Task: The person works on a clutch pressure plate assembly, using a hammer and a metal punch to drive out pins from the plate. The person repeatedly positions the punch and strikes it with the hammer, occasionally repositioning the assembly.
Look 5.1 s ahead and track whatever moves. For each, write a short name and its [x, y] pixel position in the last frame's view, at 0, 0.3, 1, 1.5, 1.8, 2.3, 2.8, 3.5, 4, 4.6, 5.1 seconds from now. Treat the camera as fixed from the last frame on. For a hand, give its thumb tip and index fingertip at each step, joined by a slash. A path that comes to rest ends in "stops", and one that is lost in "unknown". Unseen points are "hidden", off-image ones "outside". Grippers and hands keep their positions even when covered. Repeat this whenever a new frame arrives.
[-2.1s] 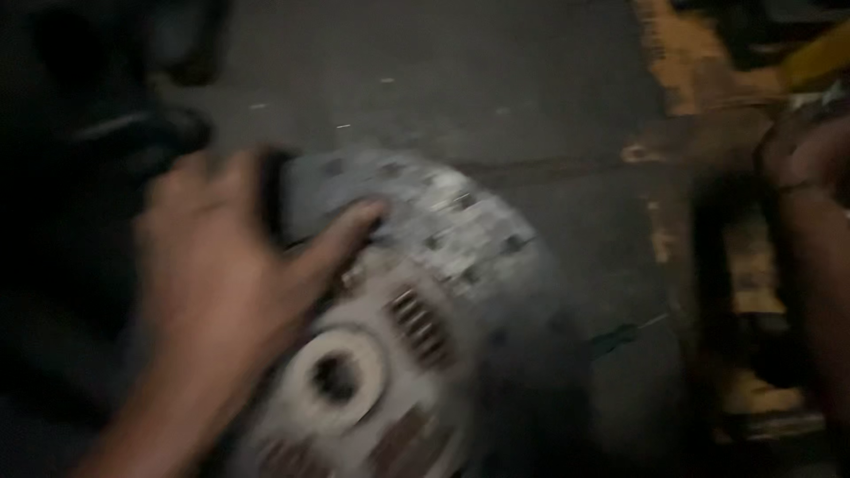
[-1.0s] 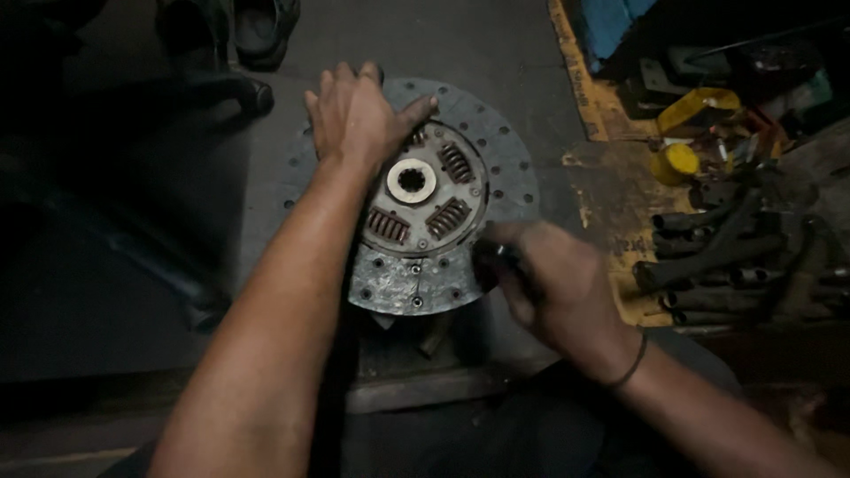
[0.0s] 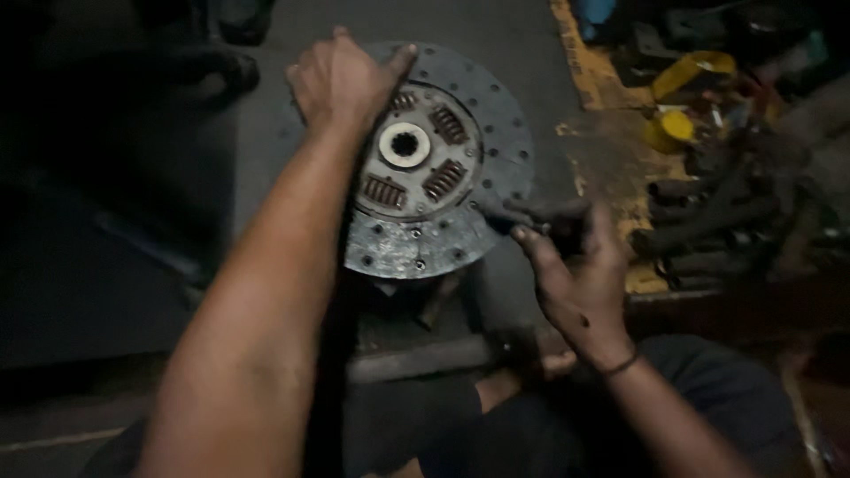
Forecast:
round clutch disc with springs: [404, 146] [392, 152] [390, 146] [394, 146] [397, 149] [388, 160] [389, 162] [387, 157] [387, 158] [388, 157] [315, 124]
metal pin punch: [513, 223] [522, 223] [523, 219] [536, 232] [558, 251] hidden hidden hidden hidden hidden hidden
left hand: [414, 48]/[345, 38] [398, 52]/[333, 40] [293, 148]/[284, 112] [412, 171]/[397, 134] [467, 169]/[448, 148] [297, 130]/[242, 112] [293, 146]/[267, 143] [294, 148]/[265, 139] [297, 151]/[255, 137] [287, 139]/[267, 139] [136, 106]/[191, 48]
right hand: [531, 231]/[549, 215] [547, 200]/[552, 188] [536, 172]/[529, 162] [522, 152]/[500, 163] [528, 184]/[526, 191] [498, 195]/[501, 206] [512, 147]/[501, 174] [475, 173]/[469, 161] [459, 195]/[441, 190] [525, 148]/[524, 157] [477, 203]/[476, 157]

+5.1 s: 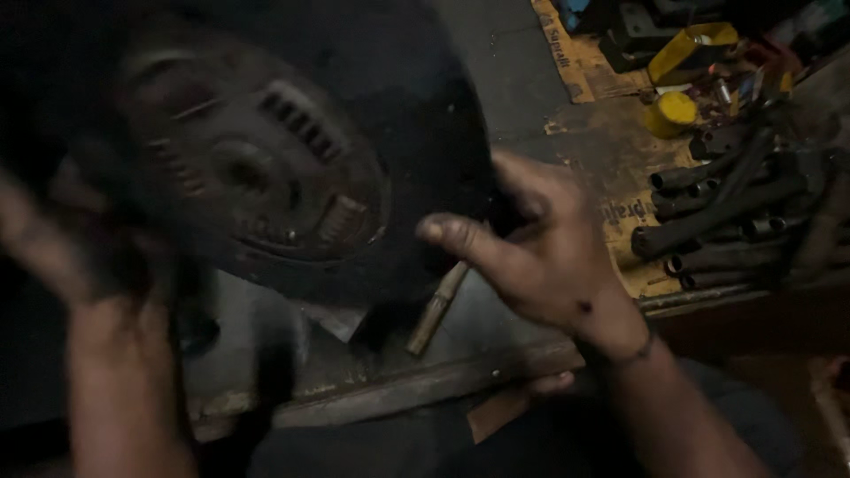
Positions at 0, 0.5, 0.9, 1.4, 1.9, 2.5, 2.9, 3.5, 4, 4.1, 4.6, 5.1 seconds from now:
round clutch disc with springs: [250, 173] [243, 275] [291, 264] [315, 248] [317, 245] [319, 241] [312, 250] [310, 224] [317, 207] [314, 209] [252, 239] [214, 290]
metal pin punch: hidden hidden hidden hidden hidden [465, 222] [474, 234] [488, 254] [490, 262] [487, 268] [577, 287] hidden
left hand: [53, 187]/[124, 111] outside/[80, 197] [84, 233]/[118, 241] [144, 198]/[167, 229] [178, 205]/[195, 205] [210, 218]/[214, 208] [201, 205]/[212, 199] [175, 202]/[182, 190] [183, 200]/[190, 195] [180, 195]/[187, 196] [9, 194]/[60, 154] [117, 287]/[153, 261]
right hand: [435, 233]/[430, 181] [423, 238]/[442, 249] [443, 240]/[453, 239] [459, 230]/[469, 229] [460, 234]/[468, 231] [449, 235]/[474, 205] [450, 230]/[451, 211] [471, 198]/[469, 215] [472, 198]/[474, 203] [465, 199]/[463, 198] [475, 290]/[456, 246] [419, 424]/[396, 366]

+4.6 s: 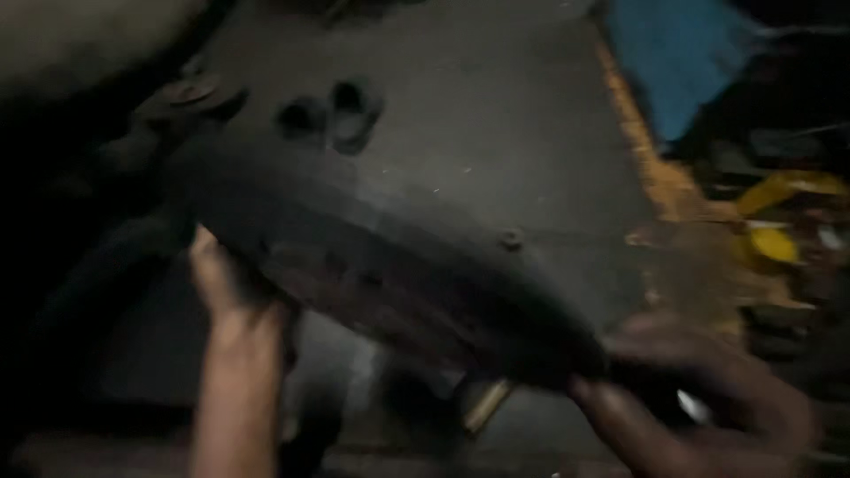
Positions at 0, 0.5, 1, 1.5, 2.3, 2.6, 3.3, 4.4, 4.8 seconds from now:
round clutch disc with springs: [385, 292] [318, 331] [316, 329] [317, 326] [332, 324] [351, 312] [369, 294] [404, 281] [409, 277]
metal pin punch: [688, 405] hidden hidden hidden hidden hidden hidden hidden [557, 298]
left hand: [217, 220]/[254, 196] [250, 305]/[283, 290] [243, 321]/[276, 301] [244, 306]/[279, 284] [198, 261]/[241, 224] [174, 241]/[220, 197] [273, 211]/[279, 199] [317, 246]/[303, 235] [333, 243]/[314, 231]
right hand: [581, 384]/[569, 340] outside/[476, 440] [450, 415]/[454, 410] [449, 408]/[457, 411] [485, 362]/[487, 364] [498, 351]/[501, 333] [501, 308]/[500, 309] [508, 301]/[501, 296] [549, 278]/[558, 257]

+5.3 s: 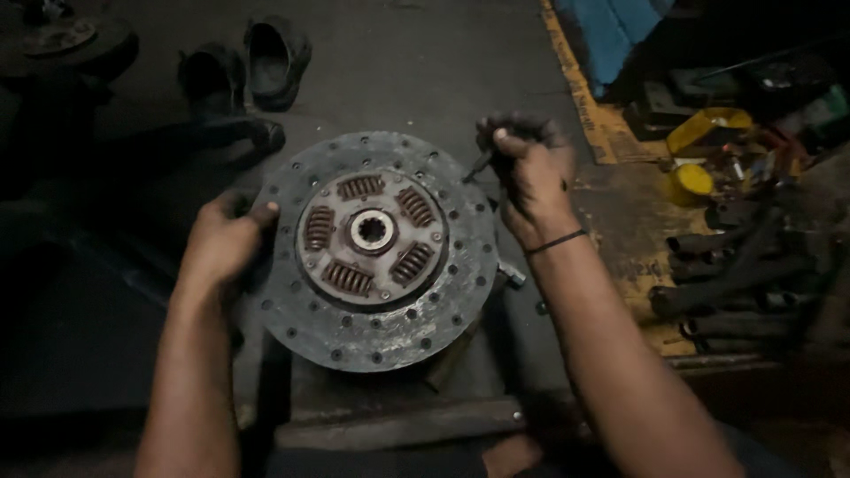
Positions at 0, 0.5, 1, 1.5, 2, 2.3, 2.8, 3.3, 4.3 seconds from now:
wooden-handled hammer: [467, 335] [467, 335] [467, 335] [467, 335] [468, 329] [530, 266] [641, 122] [650, 106] hidden
left hand: [273, 203]/[258, 194] [328, 181]/[304, 156] [443, 187]/[434, 147] [451, 182]/[444, 149] [462, 173]/[454, 156] [477, 168]/[467, 153] [470, 172]/[469, 151] [469, 171]/[466, 149] [414, 130]/[416, 98]
right hand: [498, 138]/[512, 119] [479, 162]/[469, 155] [478, 159]/[466, 147] [470, 154]/[477, 141] [485, 256]/[499, 270] [512, 201]/[520, 199] [542, 98]/[539, 93] [537, 98]/[541, 97] outside

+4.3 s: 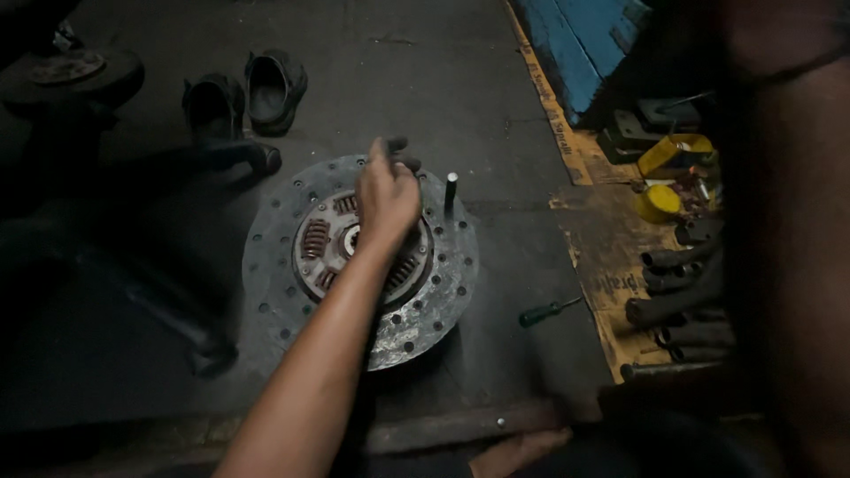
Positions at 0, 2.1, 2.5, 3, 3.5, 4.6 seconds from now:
wooden-handled hammer: hidden hidden [538, 157] [570, 221] hidden [501, 352]
left hand: [399, 156]/[401, 127] [407, 155]/[389, 129] [439, 173]/[413, 144] [433, 173]/[414, 140] [428, 174]/[417, 146] [421, 171]/[416, 149]

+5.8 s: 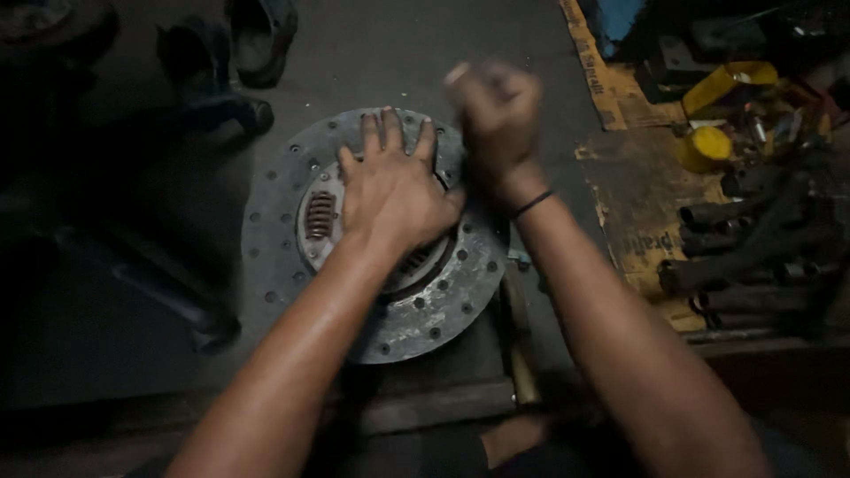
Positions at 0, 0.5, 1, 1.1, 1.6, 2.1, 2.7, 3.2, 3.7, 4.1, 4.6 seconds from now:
metal pin punch: [471, 123] [481, 146] [481, 144] [488, 139] [487, 140] [477, 140] [481, 146] [460, 121] [485, 132] [480, 145] [496, 127]
left hand: [461, 200]/[423, 120] [472, 186]/[424, 119] [468, 187]/[423, 116] [471, 187]/[423, 116] [473, 190]/[424, 119] [472, 187]/[422, 115] [453, 196]/[426, 116] [452, 181]/[426, 114] [453, 183]/[424, 118] [462, 181]/[420, 121] [463, 183]/[416, 123]
right hand: [449, 76]/[458, 90] [520, 64]/[510, 67] [474, 133]/[469, 120] [483, 129]/[473, 114] [484, 140]/[469, 119] [478, 140]/[469, 126] [455, 128]/[464, 119] [441, 112]/[461, 109] [457, 118]/[471, 108] [480, 146]/[480, 128] [489, 123]/[492, 110]

